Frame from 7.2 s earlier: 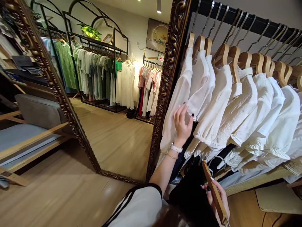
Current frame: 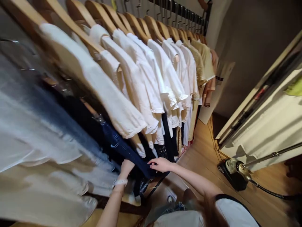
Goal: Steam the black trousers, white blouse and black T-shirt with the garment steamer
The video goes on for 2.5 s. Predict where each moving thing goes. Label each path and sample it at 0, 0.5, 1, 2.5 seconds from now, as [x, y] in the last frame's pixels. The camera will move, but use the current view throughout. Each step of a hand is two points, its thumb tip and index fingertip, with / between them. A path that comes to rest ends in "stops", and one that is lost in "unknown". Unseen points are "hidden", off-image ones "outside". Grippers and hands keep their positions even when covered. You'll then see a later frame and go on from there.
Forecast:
dark trousers on a clip hanger: [127, 153] [137, 165] stops
white blouse on a wooden hanger: hidden outside outside [56, 88]
left hand: [136, 157]/[136, 153] [102, 151]/[97, 146] [76, 130]/[64, 123] [111, 127]/[93, 118]
right hand: [148, 154]/[149, 152] [174, 182]/[177, 186] unknown

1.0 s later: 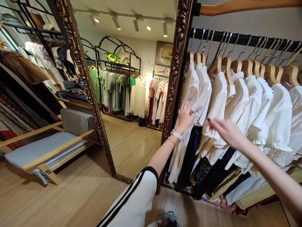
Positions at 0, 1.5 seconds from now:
left hand: [194, 112]/[194, 107] [201, 121]/[198, 111]

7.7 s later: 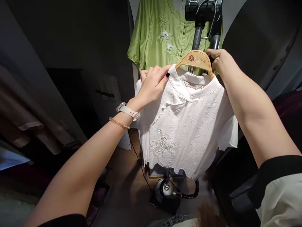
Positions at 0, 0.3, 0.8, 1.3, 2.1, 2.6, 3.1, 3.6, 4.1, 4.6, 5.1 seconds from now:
white blouse on a wooden hanger: [186, 120] [177, 112] [177, 112] [169, 112] [169, 122] [177, 119] [177, 118] [171, 121] [175, 119] [164, 121] [163, 110]
black garment steamer head: hidden [251, 65] outside outside [193, 184] [186, 182] [201, 201] [194, 193] [197, 188] [182, 164] [165, 136]
left hand: [170, 74]/[171, 68] [140, 122]/[136, 107] [139, 162]/[141, 156] [141, 155]/[141, 155] [132, 137]/[134, 132] [131, 132]/[119, 126] [127, 122]/[129, 120] [108, 116]/[116, 113] [100, 117]/[135, 118] [113, 137]/[115, 122] [124, 149]/[126, 133]

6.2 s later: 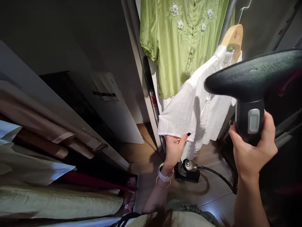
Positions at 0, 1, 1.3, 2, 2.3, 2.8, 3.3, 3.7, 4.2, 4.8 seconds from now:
white blouse on a wooden hanger: [203, 104] [198, 110] [203, 101] [199, 106] [203, 98] [206, 100] [203, 96] [201, 98] [195, 103] [203, 99]
black garment steamer head: [250, 88] [220, 83] [229, 103] [223, 91] [225, 109] [221, 117] [193, 107] [185, 105] [205, 64] [199, 98]
left hand: [189, 132]/[175, 121] [191, 136]/[171, 122] [185, 132]/[160, 120] [181, 138]/[154, 121] [177, 134]/[160, 118] [169, 127]/[154, 116] [162, 134]/[134, 122] [154, 136]/[124, 118] [144, 132]/[124, 114] [165, 122]/[141, 105]
right hand: [231, 126]/[257, 109] [215, 124]/[232, 105] [222, 139]/[240, 121] [216, 127]/[231, 111] [219, 139]/[234, 125] [218, 144]/[231, 130] [204, 134]/[209, 118] [200, 130]/[203, 111] [207, 108]/[218, 86] [209, 126]/[215, 108]

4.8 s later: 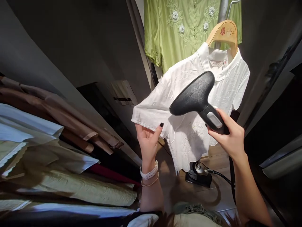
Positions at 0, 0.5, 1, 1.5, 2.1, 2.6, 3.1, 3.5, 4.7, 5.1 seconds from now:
white blouse on a wooden hanger: [201, 101] [198, 100] [199, 101] [196, 104] [193, 106] [191, 109] [192, 104] [189, 100] [201, 98] [201, 98]
black garment steamer head: [198, 100] [178, 99] [185, 87] [207, 89] [179, 87] [188, 90] [183, 95] [172, 113] [238, 168] [242, 185]
left hand: [162, 125]/[141, 109] [159, 132]/[132, 116] [161, 132]/[133, 114] [160, 130]/[127, 114] [160, 134]/[127, 118] [158, 133]/[128, 115] [153, 133]/[126, 115] [150, 134]/[120, 115] [180, 134]/[185, 132] [207, 159]/[197, 156]
right hand: [210, 128]/[215, 110] [196, 127]/[195, 108] [200, 119]/[203, 100] [211, 123]/[220, 104] [194, 118]/[197, 98] [198, 119]/[201, 101] [201, 119]/[199, 102] [193, 126]/[189, 113] [229, 180]/[238, 176] [233, 190]/[239, 187]

